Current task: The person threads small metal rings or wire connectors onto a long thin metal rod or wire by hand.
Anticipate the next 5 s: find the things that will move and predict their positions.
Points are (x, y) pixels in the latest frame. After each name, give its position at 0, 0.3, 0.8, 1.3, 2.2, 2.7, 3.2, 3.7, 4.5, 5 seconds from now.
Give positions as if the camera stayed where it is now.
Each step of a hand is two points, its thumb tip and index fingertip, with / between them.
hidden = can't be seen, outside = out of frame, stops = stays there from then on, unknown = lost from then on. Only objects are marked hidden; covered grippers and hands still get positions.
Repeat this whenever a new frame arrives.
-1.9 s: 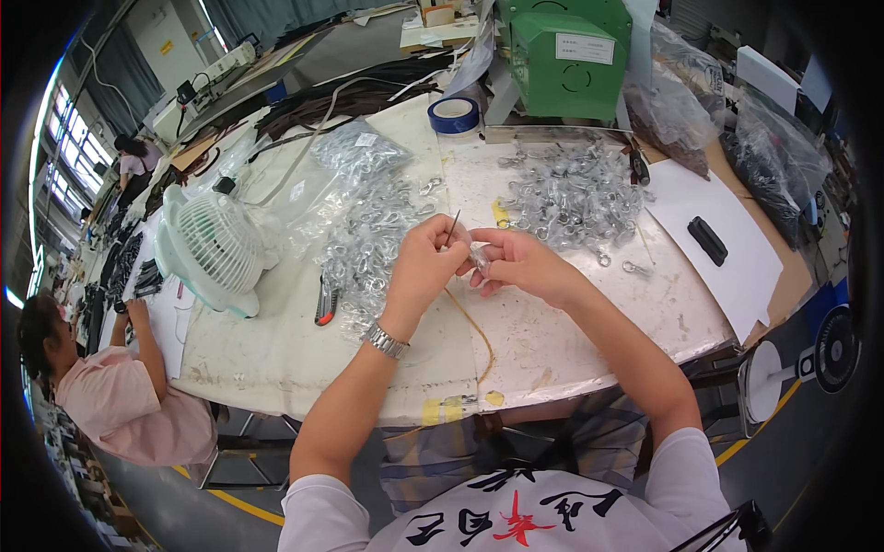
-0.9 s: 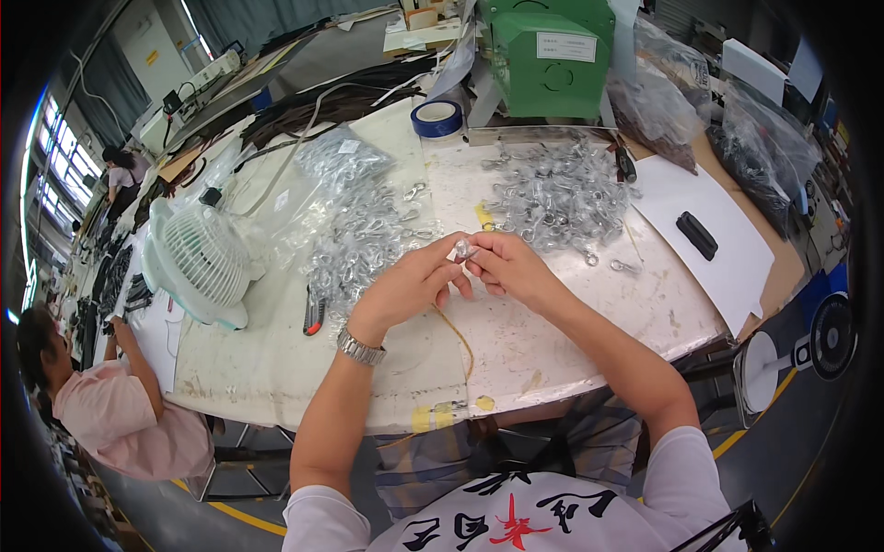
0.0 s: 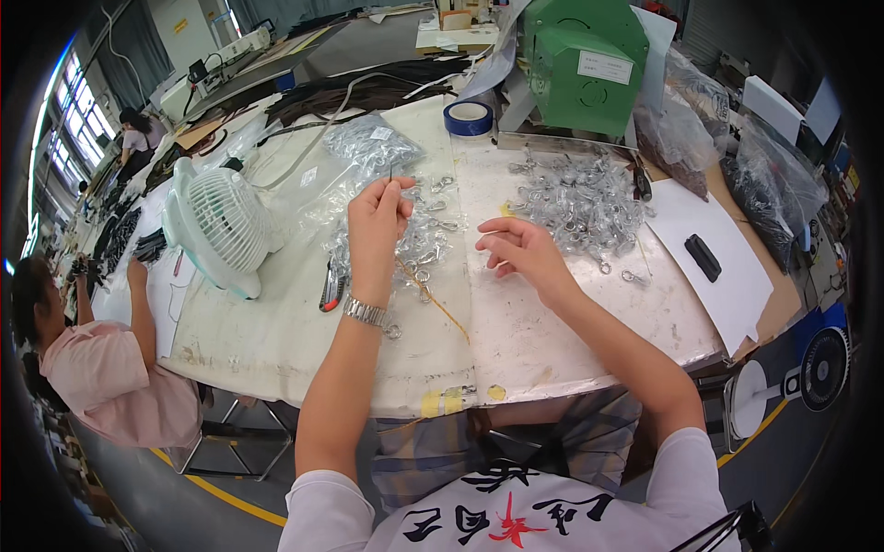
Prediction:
thin metal awl with yellow handle: (391, 182) (420, 190) (467, 204) (467, 240) (472, 239) (496, 252) (498, 259) (475, 240) (456, 233) (454, 232)
silver swivel snap hook: hidden hidden (502, 246) (480, 272) (490, 275) (526, 270) (522, 257) (500, 253) (496, 235) (496, 229)
small clear plastic sleeve: hidden hidden (503, 249) (483, 279) (490, 282) (523, 233) (517, 230) stops
left hand: (403, 186)/(418, 186) (434, 190)/(445, 198) (475, 220)/(465, 224) (477, 246)/(458, 261) (483, 248)/(475, 249) (507, 263)/(495, 267) (524, 271)/(516, 273) (503, 253)/(502, 258) (486, 234)/(487, 233) (484, 233)/(487, 228)
right hand: (502, 234)/(493, 229) (453, 267)/(442, 256) (499, 222)/(495, 231) (480, 258)/(473, 261) (489, 259)/(481, 271) (522, 223)/(511, 226) (526, 217)/(514, 219) (534, 215)/(525, 218) (531, 214)/(520, 225) (524, 220)/(510, 222)

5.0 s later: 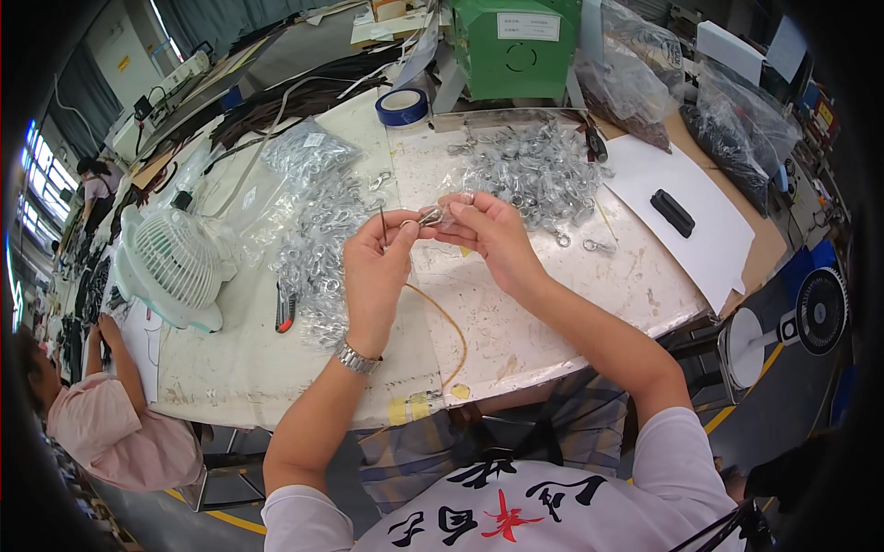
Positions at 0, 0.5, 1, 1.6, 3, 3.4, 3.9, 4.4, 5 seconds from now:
thin metal awl with yellow handle: (384, 229) (395, 236) (395, 220) hidden hidden hidden (334, 223) (370, 219) (378, 218)
silver swivel snap hook: (428, 218) (434, 221) (428, 232) hidden (422, 240) (424, 228) hidden hidden hidden
silver swivel snap hook: hidden hidden hidden hidden hidden hidden (383, 256) (427, 231) (422, 235)
small clear plastic sleeve: (447, 211) (437, 214) (429, 214) hidden (422, 238) (424, 228) hidden hidden hidden
left hand: (415, 224)/(419, 218) (424, 228)/(422, 211) (411, 220)/(421, 222) (401, 236)/(398, 243) (422, 251)/(441, 233) (418, 235)/(431, 226) (335, 193)/(352, 193) (389, 212)/(395, 212) (406, 222)/(402, 238)
right hand: (457, 203)/(444, 207) (444, 218)/(431, 218) (436, 222)/(424, 208) (411, 258)/(409, 265) (434, 246)/(437, 261) (438, 234)/(434, 248) (399, 259)/(387, 245) (424, 232)/(423, 237) (431, 244)/(431, 252)

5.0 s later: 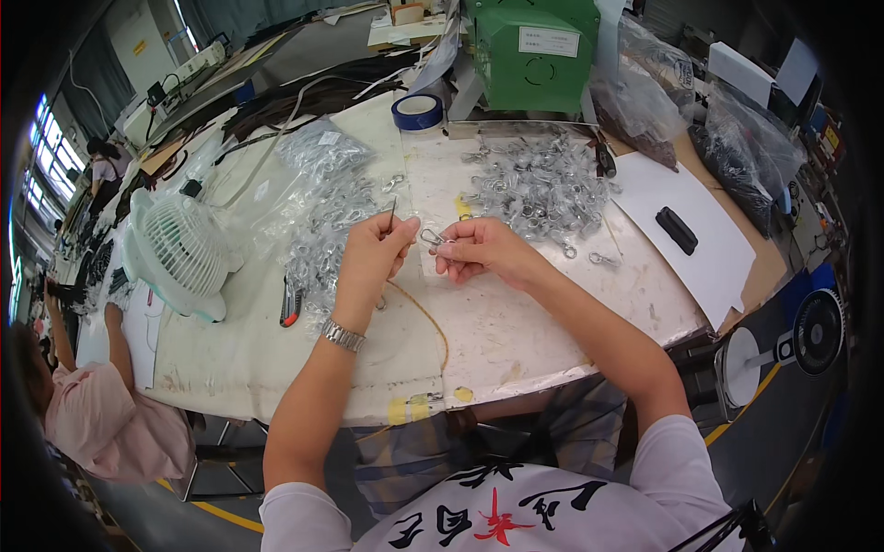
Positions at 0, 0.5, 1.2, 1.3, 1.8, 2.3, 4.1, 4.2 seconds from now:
thin metal awl with yellow handle: (391, 219) (388, 219) (416, 233) (422, 234) (411, 232) (394, 224) (438, 208) (441, 210)
silver swivel snap hook: (434, 239) (438, 228) (450, 232) (453, 231) (447, 234) (425, 221) hidden hidden
small clear plastic sleeve: (432, 243) (429, 227) (446, 245) (450, 242) (446, 225) (458, 218) hidden hidden
left hand: (419, 225)/(413, 241) (415, 221)/(411, 236) (445, 241)/(446, 248) (449, 244)/(452, 251) (443, 241)/(445, 246) (425, 228)/(428, 228) (440, 226)/(437, 229) (440, 226)/(438, 228)
right hand: (442, 248)/(441, 256) (446, 238)/(442, 240) (461, 213)/(459, 221) (462, 210)/(462, 219) (461, 210)/(445, 218) (479, 197)/(460, 210) (462, 243)/(451, 228) (462, 243)/(451, 231)

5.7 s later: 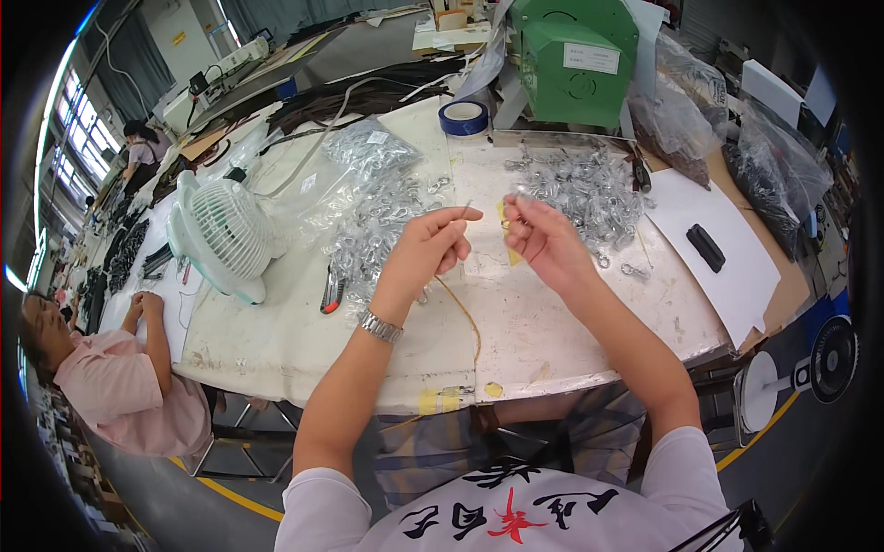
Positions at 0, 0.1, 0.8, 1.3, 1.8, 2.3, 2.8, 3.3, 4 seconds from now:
thin metal awl with yellow handle: (461, 213) (408, 197) (412, 192) (453, 219) (443, 220) (442, 220) (422, 221) (460, 234) (462, 231)
silver swivel snap hook: hidden hidden hidden (471, 261) (471, 253) (471, 245) (459, 253) (476, 265) (488, 242)
small clear plastic sleeve: hidden hidden hidden (473, 265) (477, 262) (470, 256) (447, 262) hidden hidden
left hand: (458, 223)/(472, 215) (422, 202)/(439, 199) (422, 195)/(431, 202) (459, 236)/(449, 237) (462, 231)/(455, 245) (459, 231)/(453, 248) (450, 229)/(442, 242) (471, 246)/(465, 252) (479, 235)/(486, 241)
right hand: (515, 210)/(507, 220) (545, 177)/(528, 177) (459, 213)/(460, 215) (470, 248)/(468, 259) (465, 248)/(466, 255) (467, 255)/(470, 255) (463, 271)/(458, 279) (472, 263)/(468, 278) (490, 219)/(469, 223)

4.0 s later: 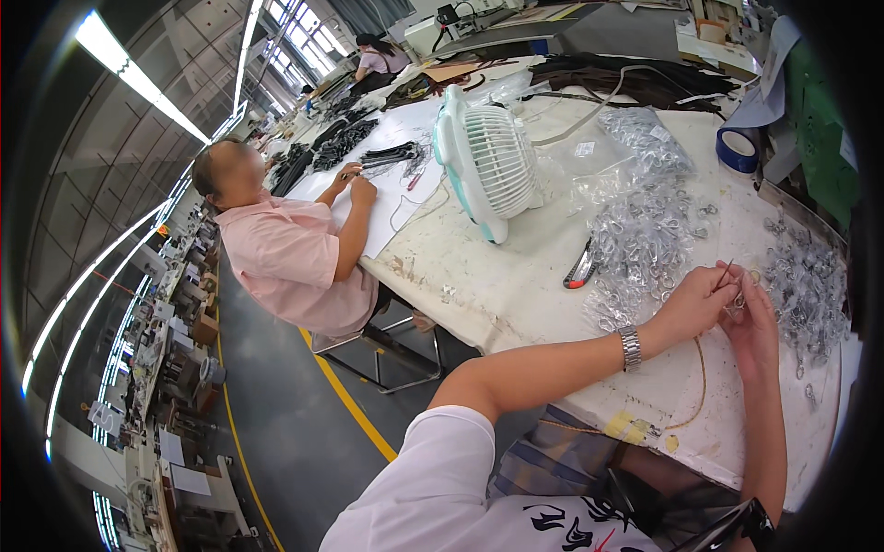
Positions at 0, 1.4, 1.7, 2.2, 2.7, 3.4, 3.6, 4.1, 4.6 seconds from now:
thin metal awl with yellow handle: (724, 275) (714, 277) (711, 270) (694, 256) (692, 258) (693, 274) (696, 271) (694, 266) (704, 279)
silver swivel snap hook: (738, 298) (733, 288) (734, 284) (721, 273) (723, 281) (723, 281) (722, 283) (720, 279) (727, 282)
left hand: (736, 288)/(737, 297) (733, 306)/(731, 312) (729, 300)/(727, 304) (720, 277)/(718, 282) (719, 276)/(721, 276) (718, 283)/(720, 273) (719, 286)/(721, 275) (718, 281)/(721, 275) (722, 291)/(726, 279)

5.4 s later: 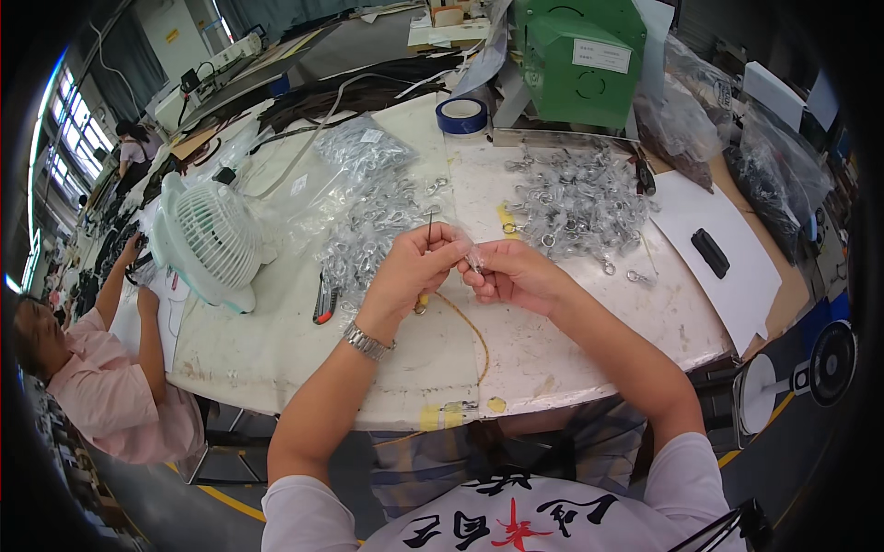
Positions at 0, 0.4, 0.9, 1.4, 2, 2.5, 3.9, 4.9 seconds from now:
thin metal awl with yellow handle: (428, 233) (440, 241) (387, 226) hidden hidden hidden (447, 224) (422, 228)
silver swivel snap hook: (472, 259) (463, 259) (458, 249) (463, 252) (484, 237) hidden hidden hidden
small clear plastic sleeve: (468, 253) (456, 243) (458, 249) (463, 252) (484, 232) hidden hidden hidden
left hand: (461, 241)/(465, 245) (461, 248)/(462, 252) (425, 229)/(430, 222) (459, 264)/(476, 245) (455, 245)/(466, 237) (410, 205)/(423, 208) (465, 242)/(457, 243) (448, 234)/(441, 248)
right hand: (475, 248)/(464, 267) (465, 268)/(460, 269) (469, 254)/(467, 267) (472, 254)/(467, 270) (496, 228)/(481, 237) (447, 217)/(443, 208) (468, 258)/(472, 271) (466, 251)/(462, 270)

